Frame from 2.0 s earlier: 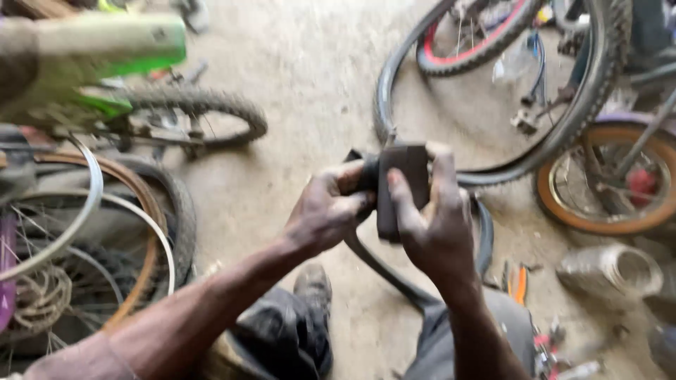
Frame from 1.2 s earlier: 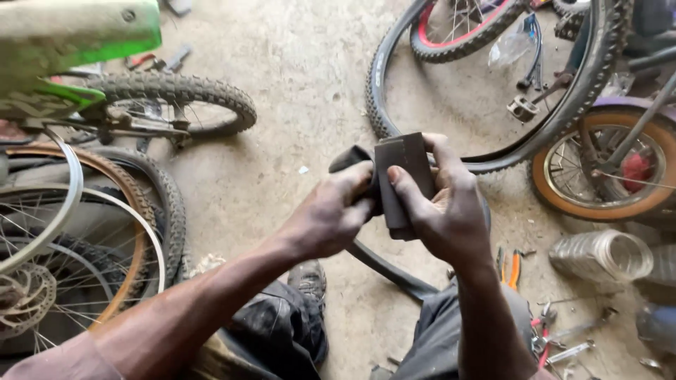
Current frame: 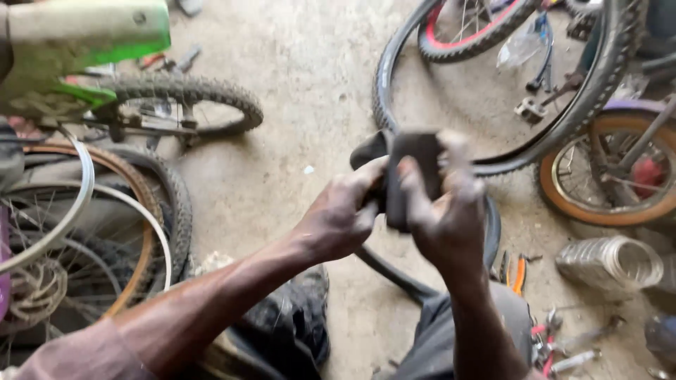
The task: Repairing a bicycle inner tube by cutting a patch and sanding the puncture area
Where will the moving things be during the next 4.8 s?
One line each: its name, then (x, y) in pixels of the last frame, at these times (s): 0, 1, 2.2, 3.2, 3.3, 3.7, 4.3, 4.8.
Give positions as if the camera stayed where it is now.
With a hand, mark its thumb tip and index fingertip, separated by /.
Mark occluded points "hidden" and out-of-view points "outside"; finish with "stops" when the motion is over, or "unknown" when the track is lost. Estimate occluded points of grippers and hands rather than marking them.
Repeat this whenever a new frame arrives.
black rubber inner tube: (372, 153) (379, 169) (342, 113) hidden hidden hidden hidden hidden
brown sandpaper roll: (414, 177) (425, 154) (414, 34) hidden hidden hidden hidden hidden
left hand: (374, 203)/(404, 163) (380, 194)/(396, 167) (350, 129)/(359, 88) unknown
right hand: (401, 167)/(420, 137) (406, 142)/(425, 132) (406, 7)/(428, 0) unknown

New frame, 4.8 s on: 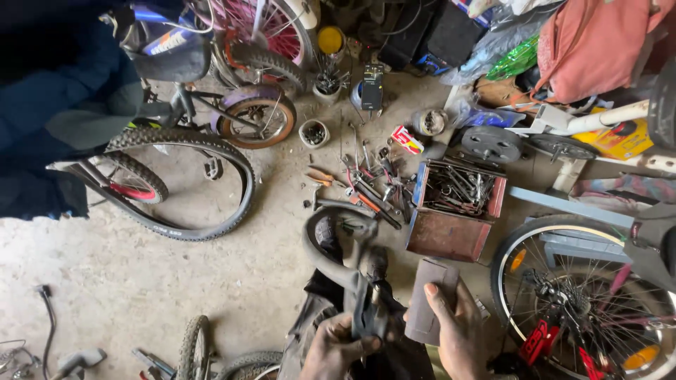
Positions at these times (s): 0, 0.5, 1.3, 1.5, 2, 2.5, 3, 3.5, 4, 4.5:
black rubber inner tube: (367, 296) (375, 320) outside outside outside outside outside outside outside outside
brown sandpaper roll: (432, 300) (436, 356) outside outside outside outside outside outside outside outside
left hand: (378, 346)/(384, 327) (392, 364)/(397, 350) outside outside outside outside outside outside outside outside
right hand: (434, 290)/(426, 283) (422, 376)/(441, 334) outside outside outside outside outside outside outside outside

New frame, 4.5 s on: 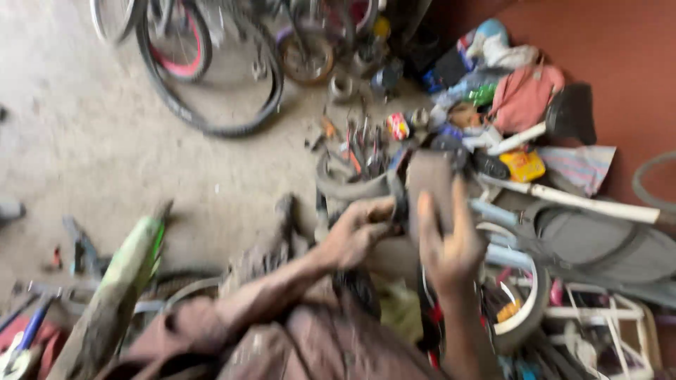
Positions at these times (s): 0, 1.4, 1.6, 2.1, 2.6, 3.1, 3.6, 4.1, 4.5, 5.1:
black rubber inner tube: (389, 190) (402, 193) (408, 194) (413, 188) (419, 178) (421, 192) (426, 194) (423, 202) (424, 201) (424, 186)
brown sandpaper roll: (430, 192) (444, 201) (450, 196) (447, 197) (462, 183) (484, 205) (471, 193) (465, 207) (463, 212) (451, 207)
left hand: (391, 235)/(420, 219) (402, 227)/(419, 199) (401, 228)/(419, 200) (415, 229)/(425, 194) (421, 222)/(436, 189) (408, 203)/(413, 185) (408, 169)/(422, 191) (417, 185)/(414, 194) (422, 178)/(416, 193) (410, 161)/(407, 173)
right hand: (426, 205)/(457, 184) (435, 210)/(445, 204) (443, 203)/(458, 195) (438, 204)/(457, 193) (455, 186)/(477, 178) (468, 202)/(474, 197) (450, 190)/(448, 190) (437, 209)/(439, 206) (436, 213)/(440, 207) (424, 209)/(434, 200)

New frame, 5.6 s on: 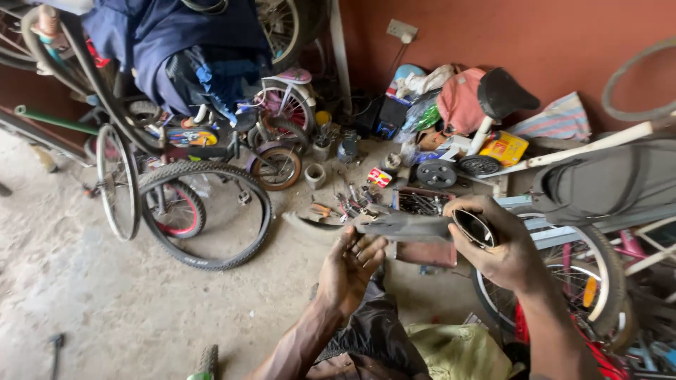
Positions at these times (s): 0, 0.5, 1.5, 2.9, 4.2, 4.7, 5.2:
black rubber inner tube: (401, 227) (461, 222) (420, 257) (438, 229) (412, 203) (417, 201) (430, 253)
brown sandpaper roll: (475, 229) (545, 210) (466, 230) (488, 195) (442, 227) (442, 233) (468, 238)
left hand: (345, 231)/(356, 234) (423, 270)/(433, 209) (424, 260)/(421, 257) (438, 256)/(434, 252) (421, 259)/(434, 241) (420, 256)/(436, 242) (430, 245)/(435, 253)
right hand: (455, 236)/(451, 215) (520, 222)/(511, 198) (437, 233)/(443, 240) (446, 193)/(467, 189) (438, 234)/(446, 234) (437, 243)/(449, 243) (449, 224)/(459, 215)

